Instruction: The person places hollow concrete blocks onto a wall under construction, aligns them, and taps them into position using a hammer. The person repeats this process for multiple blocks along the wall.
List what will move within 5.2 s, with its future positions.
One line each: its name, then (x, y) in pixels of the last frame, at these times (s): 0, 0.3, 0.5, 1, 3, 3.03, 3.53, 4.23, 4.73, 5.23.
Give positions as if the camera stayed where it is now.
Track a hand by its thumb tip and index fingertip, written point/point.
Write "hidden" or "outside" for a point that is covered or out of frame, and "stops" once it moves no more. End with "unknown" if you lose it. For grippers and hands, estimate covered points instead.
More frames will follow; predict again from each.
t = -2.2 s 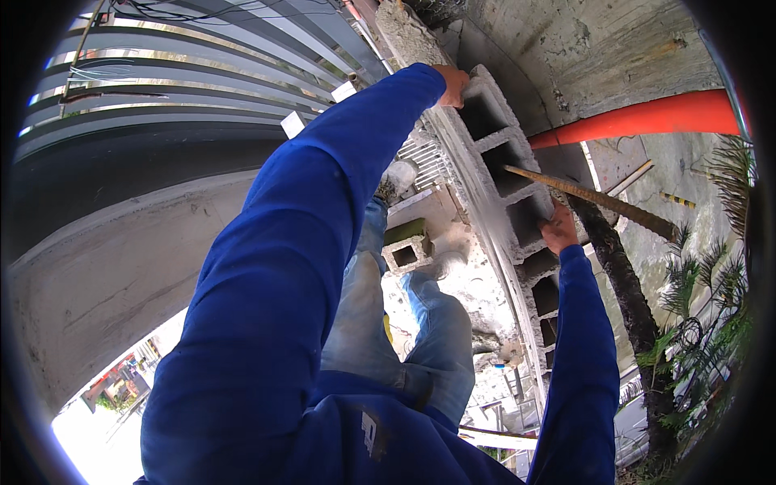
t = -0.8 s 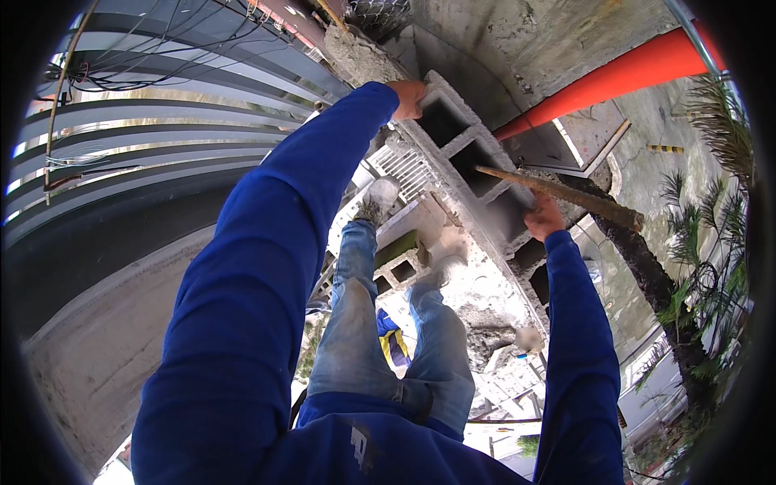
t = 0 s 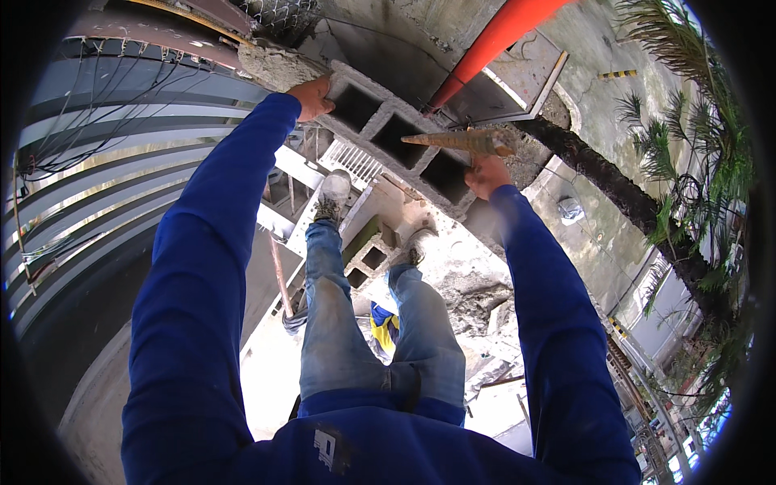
left hand: (332, 105)/(322, 93) (324, 100)/(322, 79) (320, 101)/(317, 84) (320, 105)/(314, 91) (343, 103)/(329, 91) (343, 103)/(329, 90) (333, 103)/(326, 89) (338, 105)/(326, 88) (293, 119)/(283, 109) (340, 288)/(333, 278)
right hand: (470, 175)/(463, 145) (469, 168)/(462, 138) (462, 174)/(458, 145) (461, 166)/(452, 137) (471, 167)/(471, 157) (473, 167)/(472, 157) (474, 168)/(476, 153) (470, 173)/(478, 153) (484, 175)/(489, 165) (402, 288)/(408, 283)

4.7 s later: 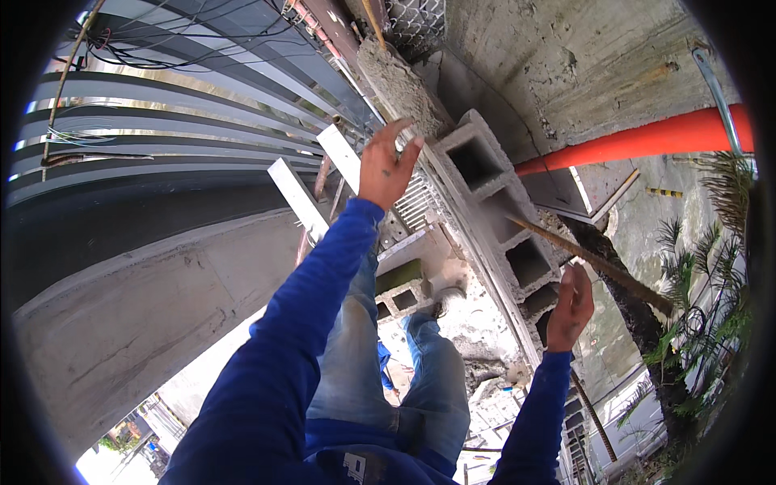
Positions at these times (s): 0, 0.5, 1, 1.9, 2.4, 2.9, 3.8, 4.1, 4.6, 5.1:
mossy hollow concrete block: (395, 296) (395, 296) (395, 296) (395, 296) (395, 296) (391, 289) (433, 285) (422, 289) (406, 278) (394, 274)
left hand: (425, 145)/(416, 128) (374, 316)/(369, 303) (311, 307)/(317, 306) (327, 269)/(335, 273) (402, 316)/(395, 318) (383, 287)/(384, 305) (418, 292)/(419, 294) (403, 285)/(405, 288) (388, 279)/(393, 285) (361, 279)/(384, 293)
right hand: (564, 275)/(567, 266) (434, 340)/(441, 337) (508, 344)/(506, 347) (505, 390)/(502, 387) (450, 327)/(448, 328) (427, 270)/(428, 277) (448, 325)/(463, 328) (482, 318)/(480, 320) (428, 291)/(427, 292) (375, 317)/(399, 319)

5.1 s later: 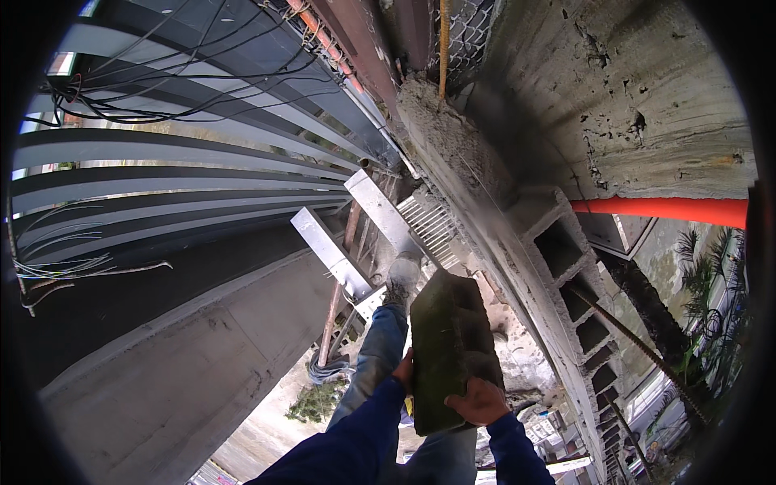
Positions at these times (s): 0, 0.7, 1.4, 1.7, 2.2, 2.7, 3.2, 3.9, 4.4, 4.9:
mossy hollow concrete block: (455, 348) (409, 225) (400, 184) (394, 181) (411, 174) (400, 188) (436, 308) (450, 335) (460, 327) (459, 323)
left hand: (412, 345)/(435, 356) (389, 241)/(407, 242) (386, 208)/(405, 204) (386, 202)/(406, 195) (384, 196)/(404, 184) (369, 213)/(394, 212) (403, 310)/(431, 307) (416, 318)/(426, 319) (429, 372)/(436, 374) (408, 380)/(410, 379)
right hand: (448, 400)/(467, 395) (411, 315)/(425, 303) (429, 271)/(434, 250) (436, 260)/(439, 243) (436, 257)/(444, 241) (423, 279)/(434, 262) (452, 332)/(470, 322) (477, 318)/(473, 318) (490, 295)/(482, 299) (503, 290)/(496, 291)

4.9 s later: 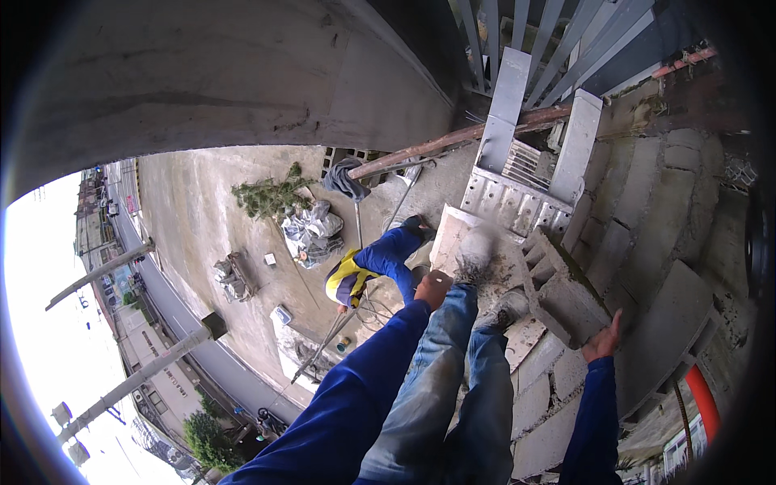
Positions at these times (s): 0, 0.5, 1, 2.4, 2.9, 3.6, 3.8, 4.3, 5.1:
mossy hollow concrete block: (563, 291) (556, 282) (551, 234) (516, 229) stops
left hand: (454, 281)/(451, 282) (545, 318)/(538, 278) (531, 269)/(515, 230) (457, 219)/(455, 214) (461, 220)/(448, 209) (462, 215)/(441, 206) (469, 215)/(453, 206) (468, 215)/(461, 205) (451, 216)/(432, 205)
right hand: (622, 312)/(600, 304) (566, 315)/(570, 298) (529, 261)/(526, 254) (562, 259)/(567, 255) (566, 256)/(574, 254) (564, 252)/(573, 251) (569, 256)/(578, 251) (567, 257)/(577, 255) (560, 254)/(569, 256)

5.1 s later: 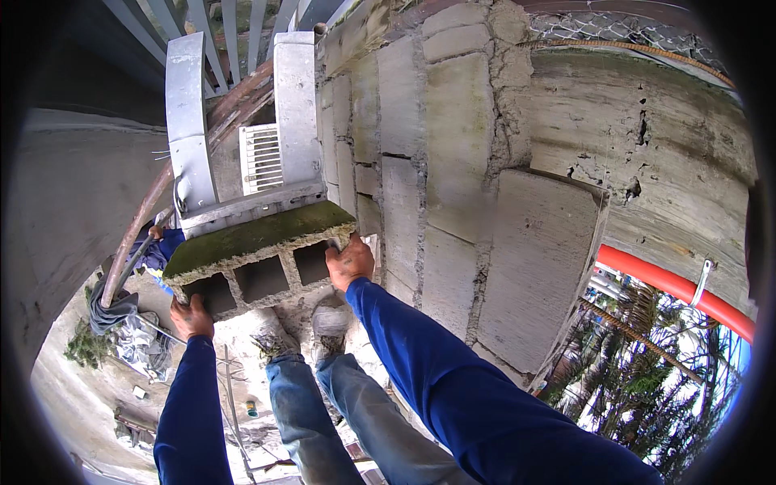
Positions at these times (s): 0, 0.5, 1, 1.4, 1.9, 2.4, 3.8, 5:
left hand: (194, 294)/(172, 294) (197, 296)/(177, 293) (197, 295)/(176, 292) (201, 295)/(182, 289) (204, 293)/(181, 290) (202, 288)/(183, 281) (350, 460)/(314, 449) (342, 443)/(323, 433)
right hand: (331, 249)/(344, 240) (329, 248)/(344, 239) (331, 248)/(345, 237) (334, 247)/(346, 235) (338, 246)/(352, 236) (335, 239)/(348, 230) (379, 442)/(382, 419) (380, 429)/(385, 409)

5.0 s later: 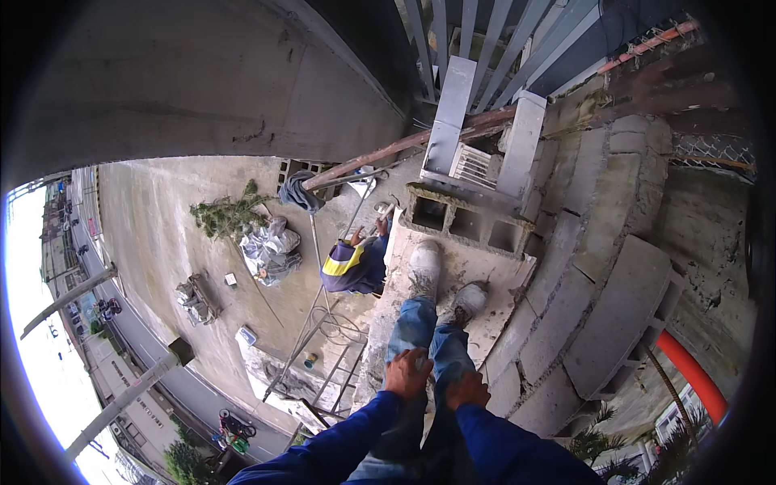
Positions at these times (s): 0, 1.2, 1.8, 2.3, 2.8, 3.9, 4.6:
claw hammer: hidden (339, 267) (468, 287) (543, 294) (531, 246) (529, 225) (534, 301)
left hand: (431, 363)/(423, 350) (357, 267)/(352, 266) (477, 245)/(471, 234) (457, 209)/(476, 201) (452, 229)/(471, 215) (454, 230)/(472, 217) (473, 248)/(483, 228)
right hand: (453, 385)/(467, 375) (456, 387)/(468, 376) (472, 321)/(482, 318) (535, 308)/(535, 309) (540, 271)/(543, 250) (539, 244)/(538, 228) (524, 305)/(523, 309)

